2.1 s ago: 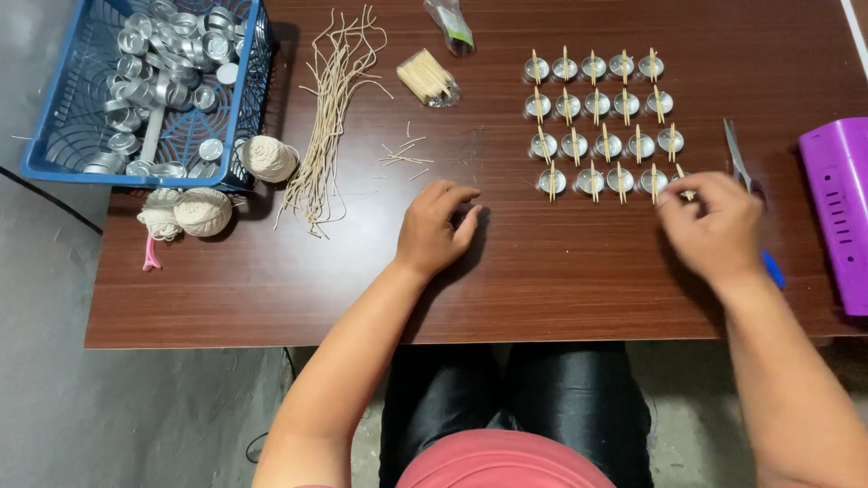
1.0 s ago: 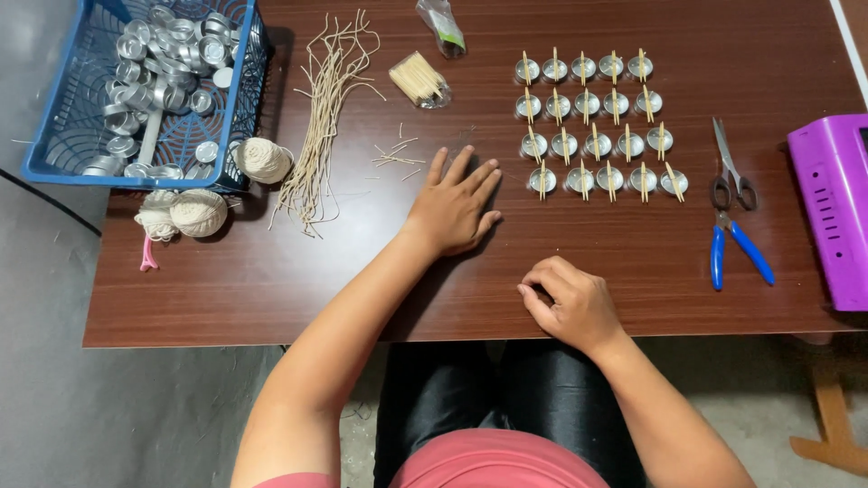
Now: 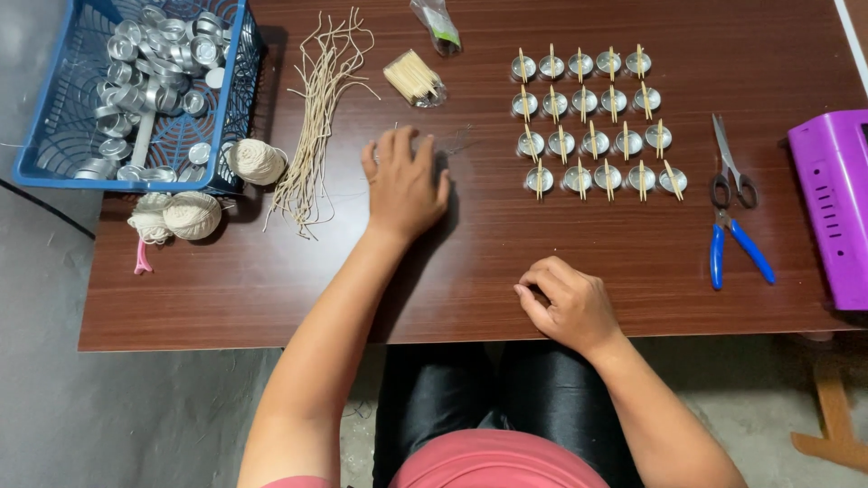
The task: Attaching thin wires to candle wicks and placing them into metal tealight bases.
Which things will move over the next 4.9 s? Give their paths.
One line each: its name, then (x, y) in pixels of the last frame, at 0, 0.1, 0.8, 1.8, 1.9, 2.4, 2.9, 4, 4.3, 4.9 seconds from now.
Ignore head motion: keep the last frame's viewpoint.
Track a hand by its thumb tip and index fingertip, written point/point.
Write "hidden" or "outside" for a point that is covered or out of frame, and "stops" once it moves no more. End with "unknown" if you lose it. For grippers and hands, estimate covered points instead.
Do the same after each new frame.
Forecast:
left hand: (444, 177)/(428, 141) (414, 170)/(399, 132) (387, 154)/(378, 158) (392, 158)/(387, 137) (391, 155)/(390, 143) (381, 148)/(383, 125) (412, 169)/(403, 140) (386, 156)/(379, 157) (387, 152)/(380, 151) (385, 142)/(387, 131)
right hand: (519, 285)/(524, 285) (520, 285)/(524, 285) (523, 281)/(524, 284) (536, 288)/(526, 288) (525, 294)/(522, 288) (518, 292)/(521, 288) (516, 293)/(520, 288) (515, 292)/(519, 288) (516, 292)/(519, 288) (559, 261)/(554, 293)

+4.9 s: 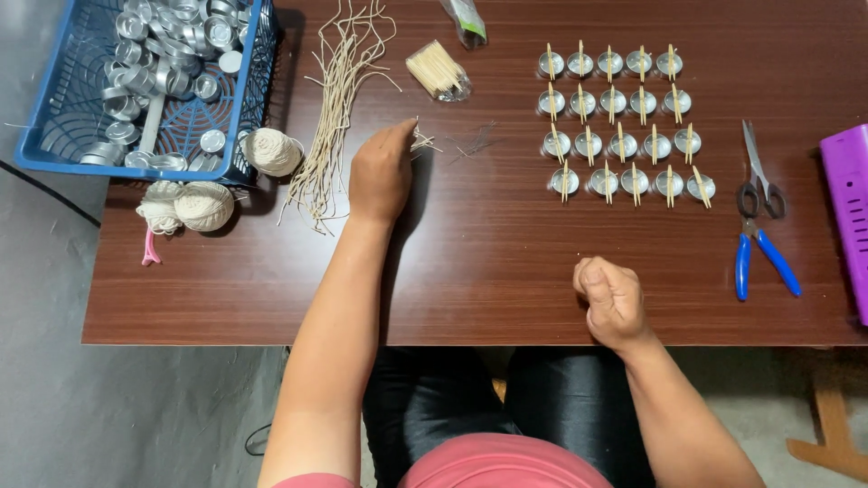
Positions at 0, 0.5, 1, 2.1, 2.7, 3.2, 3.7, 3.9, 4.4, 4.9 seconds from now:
pair of wooden sticks: hidden hidden hidden (462, 75) (469, 81) (480, 126) (495, 144) (485, 152) (481, 153) (469, 155)
short wick piece: hidden hidden hidden hidden hidden (436, 139) (480, 135) (477, 150) (463, 141) (475, 147)
left hand: (409, 136)/(412, 125) (408, 145)/(410, 128) (415, 147)/(417, 132) (418, 146)/(419, 132) (419, 145)/(419, 131) (449, 148)/(441, 128) (488, 150)/(476, 137) (482, 159)/(472, 146) (470, 151)/(470, 138) (483, 162)/(486, 148)
right hand: (591, 267)/(583, 300) (485, 109)/(483, 103) (464, 84)/(467, 98) (466, 83)/(470, 85) (486, 89)/(482, 96) (486, 145)/(483, 143) (501, 160)/(496, 163) (495, 168)/(492, 169) (490, 171)/(487, 172) (484, 181)/(484, 183)

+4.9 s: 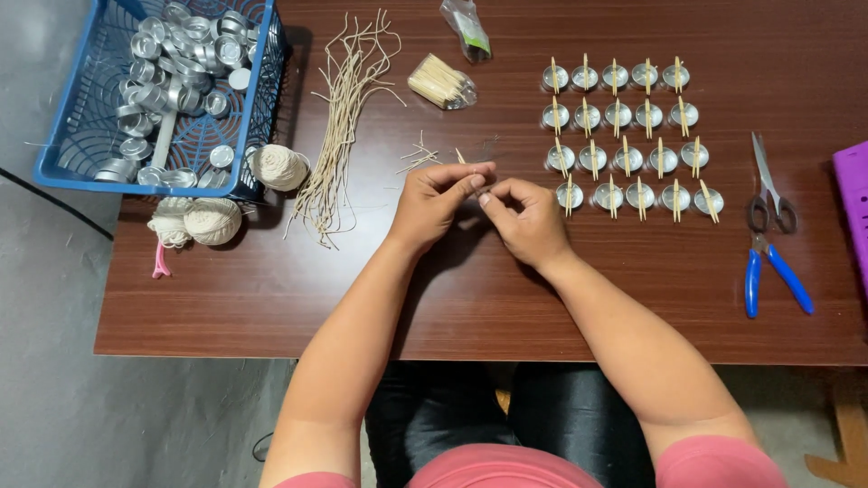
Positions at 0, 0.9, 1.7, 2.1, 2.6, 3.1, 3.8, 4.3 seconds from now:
pair of wooden sticks: (469, 171) (473, 179) (480, 185) (476, 182) (478, 182) (489, 190) stops
short wick piece: (475, 162) (499, 174) hidden hidden (518, 174) (506, 171) (497, 187) (496, 189)
left hand: (483, 178)/(486, 165) (489, 186)/(485, 173) (490, 189)/(496, 178) (486, 183)/(492, 172) (489, 184)/(492, 172) (496, 200)/(499, 185) (503, 207)/(504, 197) (501, 206)/(501, 197)
right hand: (484, 196)/(484, 198) (513, 165)/(508, 165) (489, 184)/(490, 186) (528, 161)/(526, 162) (526, 163)/(521, 163) (522, 164)/(519, 160) (505, 174)/(503, 174) (504, 175)/(501, 179)

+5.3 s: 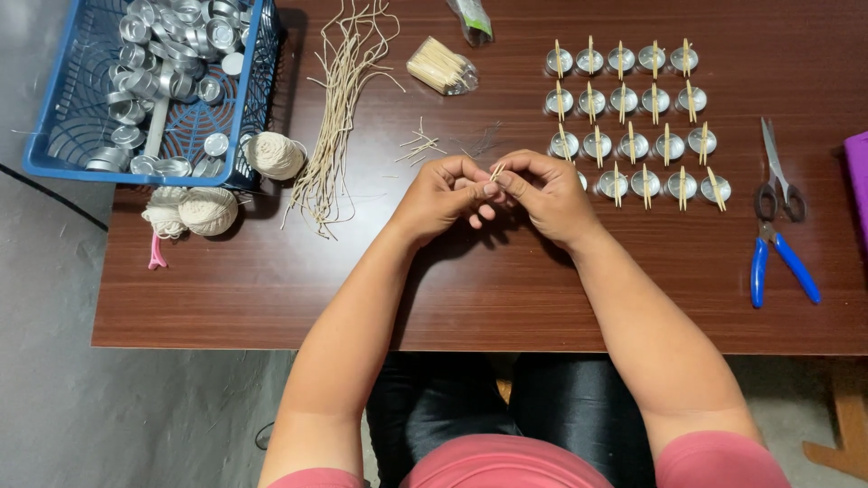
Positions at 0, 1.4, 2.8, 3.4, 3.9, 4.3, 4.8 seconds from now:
right hand: (499, 172)/(494, 171) (501, 165)/(494, 161) (506, 174)/(521, 149) (505, 171)/(500, 148) (500, 170)/(498, 169) (497, 167)/(498, 171) (491, 181)/(489, 176)

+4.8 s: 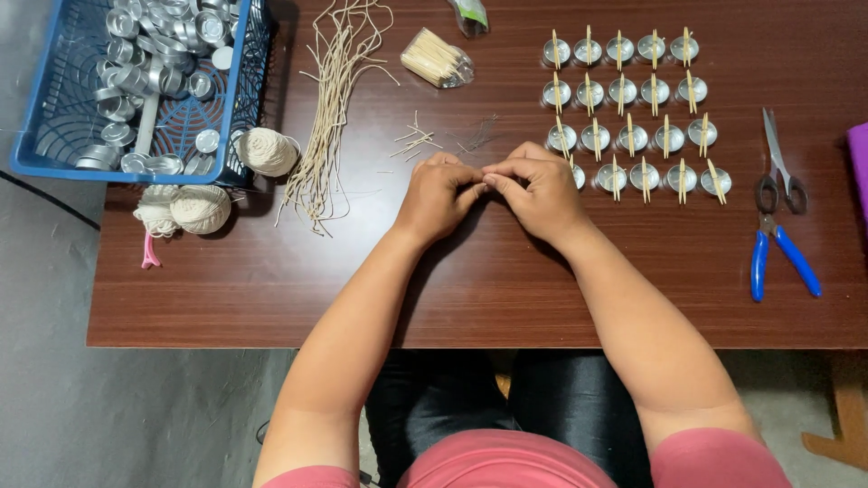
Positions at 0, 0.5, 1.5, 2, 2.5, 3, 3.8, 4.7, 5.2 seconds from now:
pair of wooden sticks: (486, 179) (497, 177) (499, 171) (441, 124) (445, 126) (488, 157) (507, 192) (511, 192) (505, 185)
thin metal wire: hidden hidden hidden hidden (478, 144) (491, 142) (519, 193) (514, 196) hidden
left hand: (485, 187)/(486, 184) (500, 181)/(506, 176) (497, 171)/(504, 176) (438, 132)/(448, 133) (442, 135)/(452, 137) (482, 163)/(491, 165) (499, 198)/(505, 207) (505, 195)/(510, 206) (498, 191)/(503, 199)
right hand: (489, 177)/(486, 172) (499, 160)/(497, 164) (501, 153)/(501, 164) (489, 154)/(489, 142) (491, 140)/(496, 138) (506, 141)/(496, 137) (520, 196)/(505, 181) (501, 218)/(509, 191) (501, 208)/(500, 185)

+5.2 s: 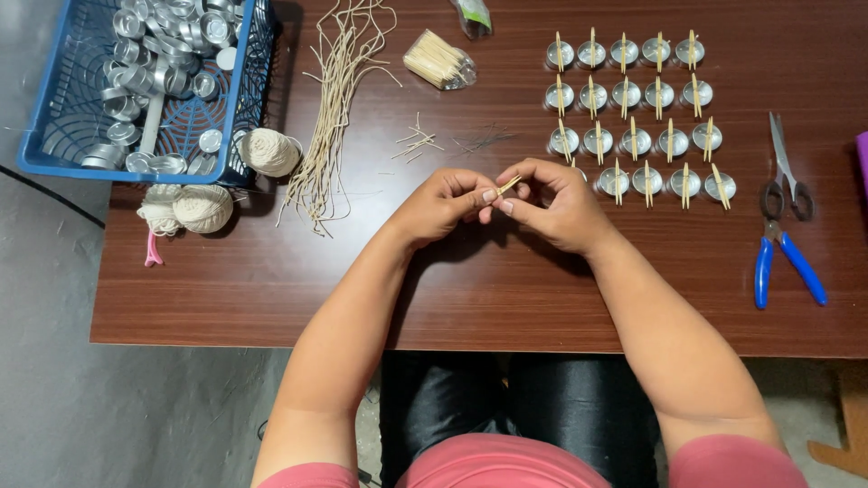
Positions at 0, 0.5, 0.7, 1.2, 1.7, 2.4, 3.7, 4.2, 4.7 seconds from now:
left hand: (498, 193)/(503, 201) (501, 201)/(504, 212) (500, 208)/(504, 219) (499, 201)/(511, 195) (498, 199)/(510, 185) (497, 192)/(509, 180) (486, 180)/(500, 170) (485, 202)/(509, 195) (497, 184)/(509, 177)
right hand: (500, 210)/(499, 187) (505, 204)/(504, 190) (508, 209)/(508, 195) (514, 196)/(512, 185) (510, 193)/(510, 182) (515, 187)/(511, 178) (519, 176)/(523, 172) (518, 183)/(529, 158) (518, 182)/(534, 154)

